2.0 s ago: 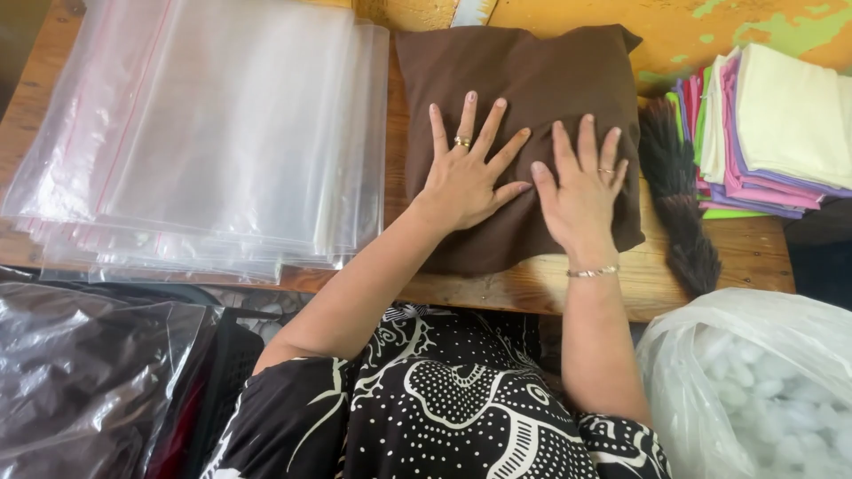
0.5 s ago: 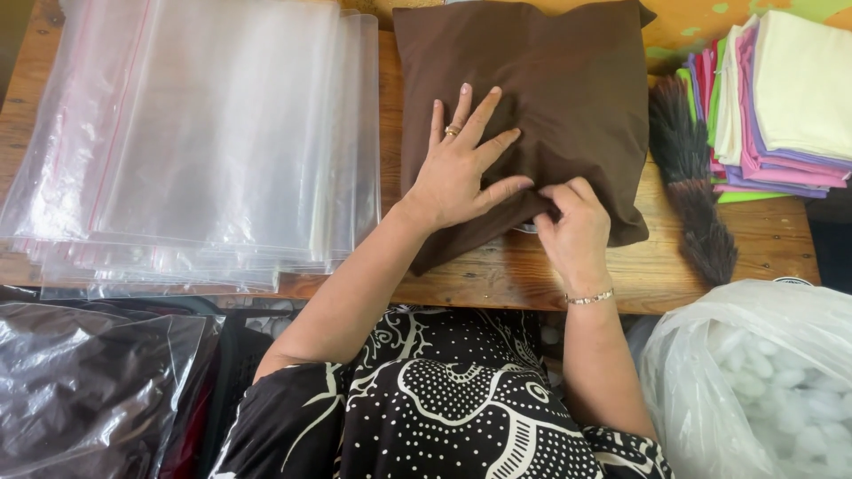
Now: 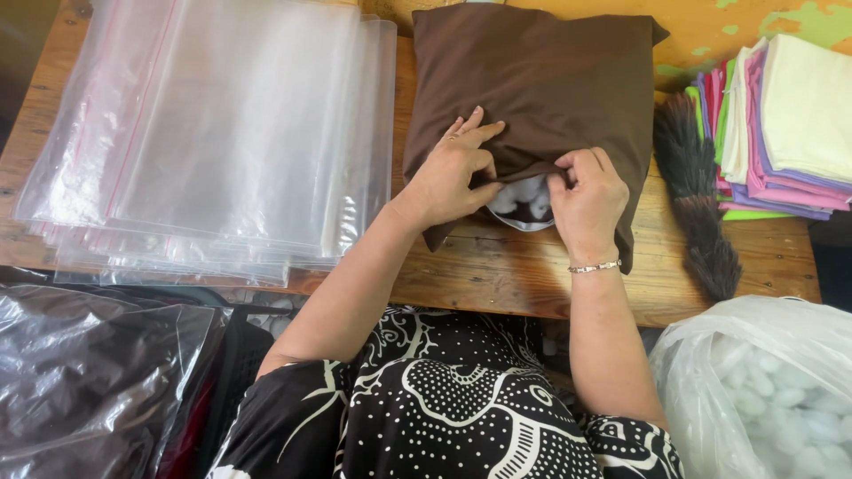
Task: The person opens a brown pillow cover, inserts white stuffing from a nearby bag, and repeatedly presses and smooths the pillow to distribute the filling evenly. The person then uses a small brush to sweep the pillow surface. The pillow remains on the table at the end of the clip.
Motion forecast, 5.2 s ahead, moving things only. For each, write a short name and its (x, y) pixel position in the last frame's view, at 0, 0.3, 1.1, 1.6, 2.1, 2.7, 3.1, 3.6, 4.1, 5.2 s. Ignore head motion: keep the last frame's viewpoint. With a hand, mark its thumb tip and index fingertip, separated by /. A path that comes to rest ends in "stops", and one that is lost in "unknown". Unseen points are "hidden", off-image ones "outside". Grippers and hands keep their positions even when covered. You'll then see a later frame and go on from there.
brown pillow: (532, 122) (534, 122) (540, 120) (540, 116) (545, 117) (552, 113) (557, 115) (558, 113) (556, 109) (549, 101)
left hand: (495, 190)/(486, 184) (504, 185)/(493, 189) (502, 132)/(493, 159) (500, 121)/(495, 146) (537, 190)/(532, 147) (523, 148)/(521, 149) (523, 142)/(518, 150) (524, 142)/(522, 144) (530, 163)/(529, 160) (442, 86)/(435, 99)
right hand: (558, 173)/(560, 170) (540, 198)/(552, 181) (496, 211)/(500, 190) (460, 218)/(475, 187) (531, 180)/(534, 175) (556, 178)/(569, 160) (519, 289)/(503, 267) (539, 275)/(519, 264) (549, 198)/(566, 186) (697, 216)/(695, 223)

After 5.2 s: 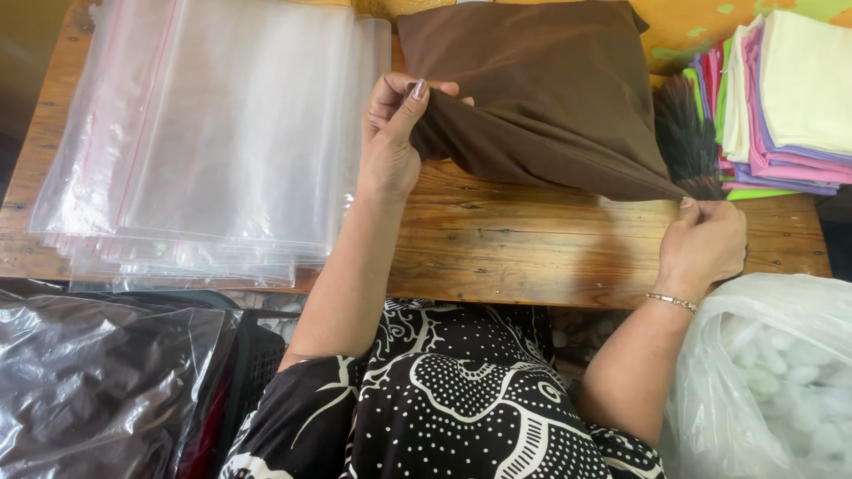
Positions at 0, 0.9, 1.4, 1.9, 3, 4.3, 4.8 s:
brown pillow: (535, 96) (518, 147) (505, 159) (512, 156) (499, 160) (491, 173) (479, 172)
left hand: (423, 87)/(419, 100) (563, 287)/(578, 268) (454, 161)/(452, 116) (478, 200)/(467, 198) (476, 148)/(458, 97) (441, 194)/(438, 180) (473, 158)/(479, 112)
right hand: (693, 202)/(692, 210) (670, 138)/(663, 114) (483, 197)/(496, 163) (544, 179)/(547, 158) (534, 172)/(558, 139) (520, 208)/(533, 206) (498, 194)/(498, 162)

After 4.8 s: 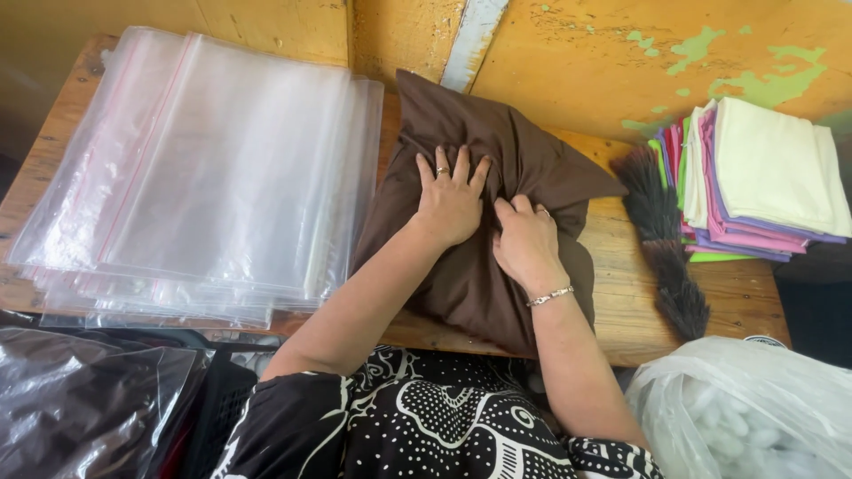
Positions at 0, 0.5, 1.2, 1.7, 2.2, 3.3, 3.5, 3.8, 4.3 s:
brown pillow: (482, 216) (500, 232) (492, 234) (500, 234) (493, 244) (504, 232) (495, 237) (502, 235) (506, 221)
left hand: (478, 203)/(485, 161) (495, 209)/(502, 157) (516, 197)/(498, 142) (516, 199)/(501, 145) (519, 200)/(504, 149) (505, 179)/(488, 137) (507, 209)/(509, 173) (500, 197)/(489, 146) (482, 254)/(492, 219)
right hand: (498, 237)/(499, 207) (537, 222)/(551, 215) (472, 207)/(472, 173) (513, 198)/(522, 186) (494, 228)/(498, 205) (546, 202)/(574, 178) (555, 210)/(572, 191) (552, 229)/(595, 195) (525, 257)/(529, 233)

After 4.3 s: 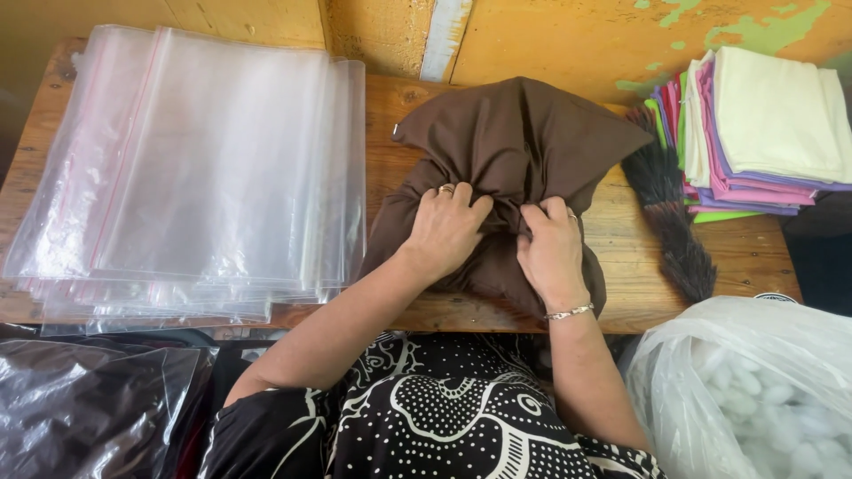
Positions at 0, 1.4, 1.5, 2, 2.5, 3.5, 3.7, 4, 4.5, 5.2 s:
brown pillow: (499, 202) (495, 197) (488, 192) (494, 188) (468, 200) (469, 202) (482, 199) (476, 208) (483, 204) (488, 203)
left hand: (478, 238)/(485, 202) (480, 228)/(482, 195) (469, 222)/(464, 172) (453, 251)/(461, 210) (480, 218)/(486, 176) (482, 234)/(478, 199) (495, 235)/(488, 198) (491, 224)/(483, 192) (481, 217)/(481, 182) (482, 206)/(463, 159)
right hand: (521, 237)/(523, 213) (560, 253)/(568, 220) (497, 279)/(506, 252) (500, 273)/(510, 237) (507, 254)/(530, 228) (519, 260)/(525, 226) (544, 227)/(562, 227) (542, 257)/(556, 255) (555, 233)/(574, 229) (473, 333)/(482, 279)

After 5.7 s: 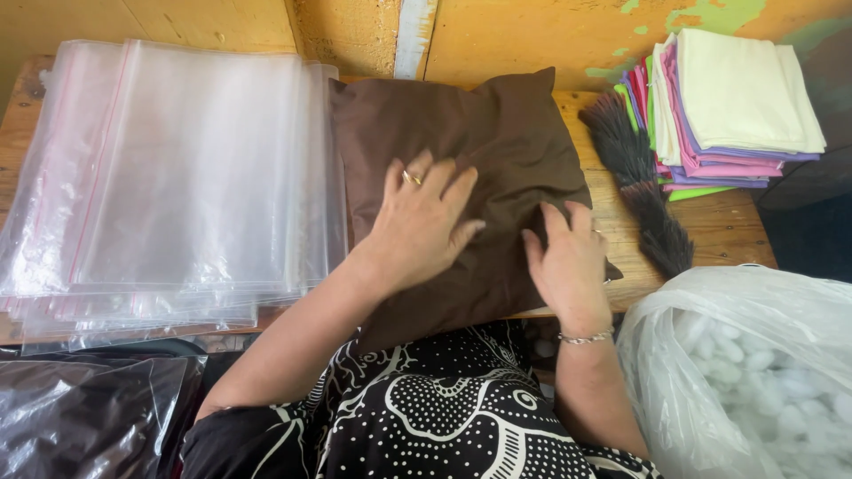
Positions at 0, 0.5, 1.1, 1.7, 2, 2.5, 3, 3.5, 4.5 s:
brown pillow: (463, 202) (462, 194) (469, 214) (460, 213) (459, 204) (467, 210) (459, 210) (465, 212) (482, 203)
left hand: (477, 227)/(472, 172) (462, 190)/(444, 159) (444, 217)/(418, 193) (458, 180)/(449, 172) (431, 155)/(416, 157) (467, 177)/(449, 126) (456, 160)/(442, 163) (474, 164)/(435, 107) (459, 205)/(429, 192)
right hand: (526, 234)/(543, 205) (489, 221)/(502, 189) (567, 201)/(589, 175) (509, 203)/(511, 162) (515, 204)/(510, 189) (504, 225)/(500, 176) (486, 203)/(489, 160) (508, 199)/(556, 157) (553, 188)/(586, 148)

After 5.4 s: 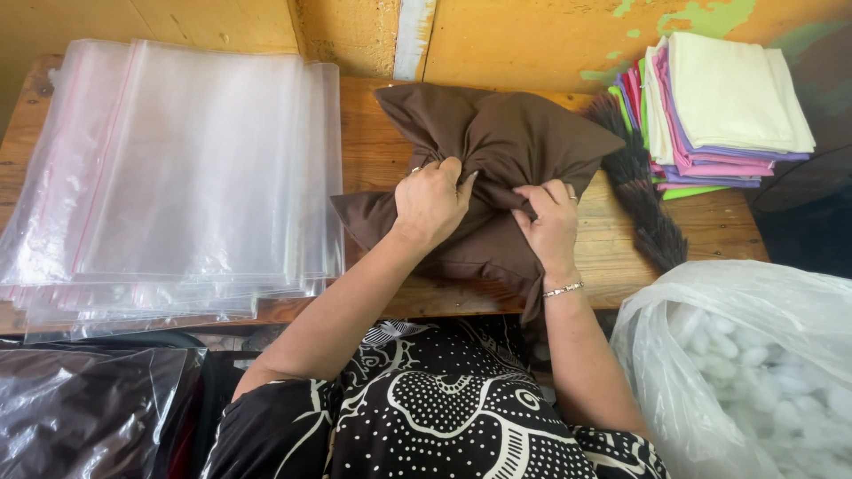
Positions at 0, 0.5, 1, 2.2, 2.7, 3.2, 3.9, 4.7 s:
brown pillow: (490, 193) (505, 202) (488, 197) (502, 203) (502, 195) (498, 200) (504, 206) (489, 192)
left hand: (473, 183)/(451, 186) (481, 142)/(456, 119) (475, 172)/(464, 139) (475, 149)/(462, 110) (473, 162)/(438, 117) (470, 143)/(454, 98) (462, 154)/(452, 139) (481, 168)/(467, 117)
right hand: (511, 209)/(517, 191) (566, 167)/(588, 125) (507, 173)/(541, 137) (482, 157)/(490, 136) (495, 149)/(514, 143) (491, 141)/(527, 111) (497, 196)/(537, 149) (524, 239)/(553, 196)

